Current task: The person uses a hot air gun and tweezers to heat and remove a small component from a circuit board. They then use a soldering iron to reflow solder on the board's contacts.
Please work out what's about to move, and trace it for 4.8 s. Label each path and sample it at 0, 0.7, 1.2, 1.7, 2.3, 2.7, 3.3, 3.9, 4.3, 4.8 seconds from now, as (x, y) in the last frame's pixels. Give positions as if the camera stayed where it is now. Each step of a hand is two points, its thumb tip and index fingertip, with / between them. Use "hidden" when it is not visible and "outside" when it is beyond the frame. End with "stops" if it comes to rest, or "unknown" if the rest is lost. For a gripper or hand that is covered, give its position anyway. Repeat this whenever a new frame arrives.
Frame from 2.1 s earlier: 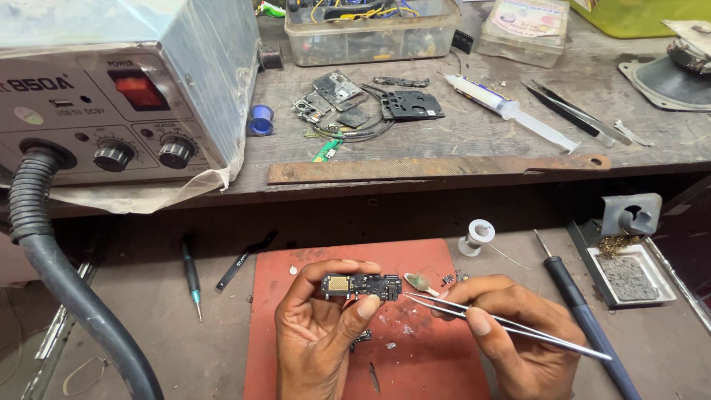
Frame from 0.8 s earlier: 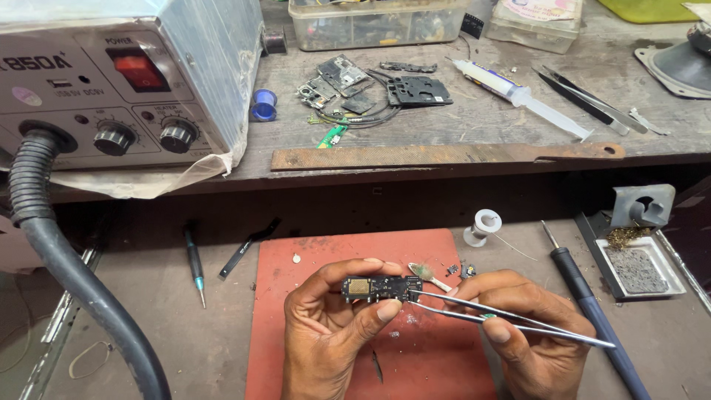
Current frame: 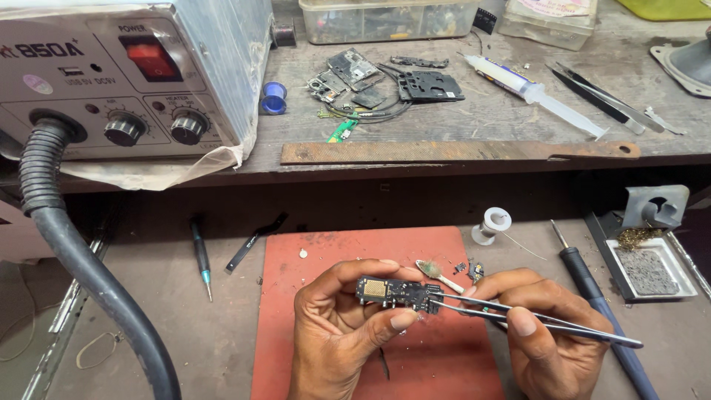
small black circuit board with gold square: (399, 294) (402, 295) (401, 294) (409, 294) (432, 308) (441, 303) (456, 303) (480, 305) (499, 308) (499, 305)
long silver tweezers: (535, 320) (541, 322) (580, 319) (558, 314) (529, 325) (529, 324) (537, 343) (566, 353) stops
blue and black soldering iron: (601, 308) (601, 308) (601, 308) (601, 308) (601, 308) (601, 308) (601, 308) (601, 308) (617, 310) (639, 295)
left hand: (408, 314)/(393, 265) (409, 313)/(394, 270) (408, 313)/(390, 274) (415, 311)/(392, 277) (438, 325)/(423, 288) (447, 322)/(444, 286) (462, 320)/(458, 286) (484, 323)/(484, 294) (503, 326)/(504, 296) (504, 321)/(507, 297)
right hand: (518, 313)/(499, 317) (528, 315)/(507, 321) (536, 289)/(526, 317) (513, 281)/(514, 282) (471, 308)/(480, 298) (473, 308)/(475, 299) (477, 328)/(489, 307) (557, 305)/(574, 289) (609, 304)/(633, 275) (649, 308)/(656, 287)

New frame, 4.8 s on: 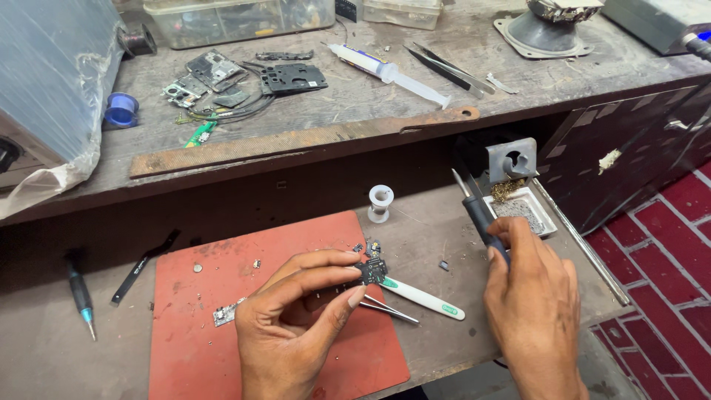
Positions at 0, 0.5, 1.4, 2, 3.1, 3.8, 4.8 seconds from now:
small black circuit board with gold square: (350, 279) (350, 268) hidden hidden (336, 267) stops
blue and black soldering iron: (499, 247) (462, 255) (407, 276) (394, 267) (557, 255) (588, 261) (579, 260)
left hand: (357, 293)/(355, 269) (355, 280)/(360, 259) (371, 269)/(375, 260) (359, 263)/(362, 250) (351, 282)/(334, 236) (351, 271)/(322, 236) (352, 279)/(313, 220)
right hand: (495, 256)/(499, 237) (454, 258)/(456, 237) (410, 297)/(418, 273) (415, 288)/(392, 267) (543, 231)/(518, 249) (575, 233)/(555, 254) (549, 229)/(541, 251)

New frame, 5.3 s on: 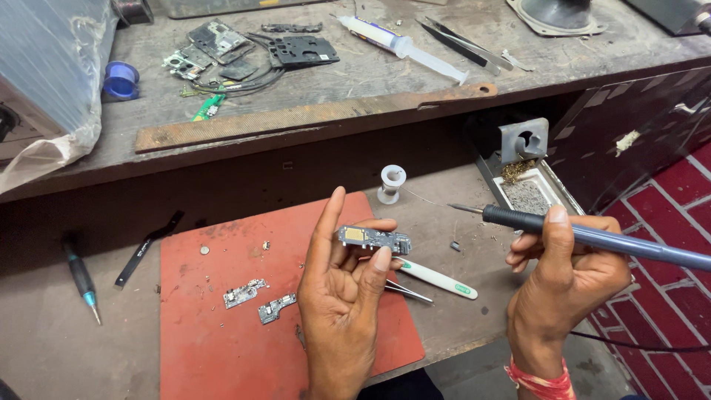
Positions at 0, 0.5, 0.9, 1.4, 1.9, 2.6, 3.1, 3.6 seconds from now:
small black circuit board with gold square: (374, 239) (389, 242) (387, 249) (382, 258) (381, 262) stops
left hand: (387, 253)/(343, 193) (402, 254)/(375, 222) (400, 260)/(371, 222) (394, 270)/(367, 234) (392, 273)/(365, 238) stops
right hand: (561, 207)/(553, 227) (568, 209)/(558, 235) (570, 207)/(558, 236) (557, 203)/(556, 227) (545, 200)/(545, 227) stops

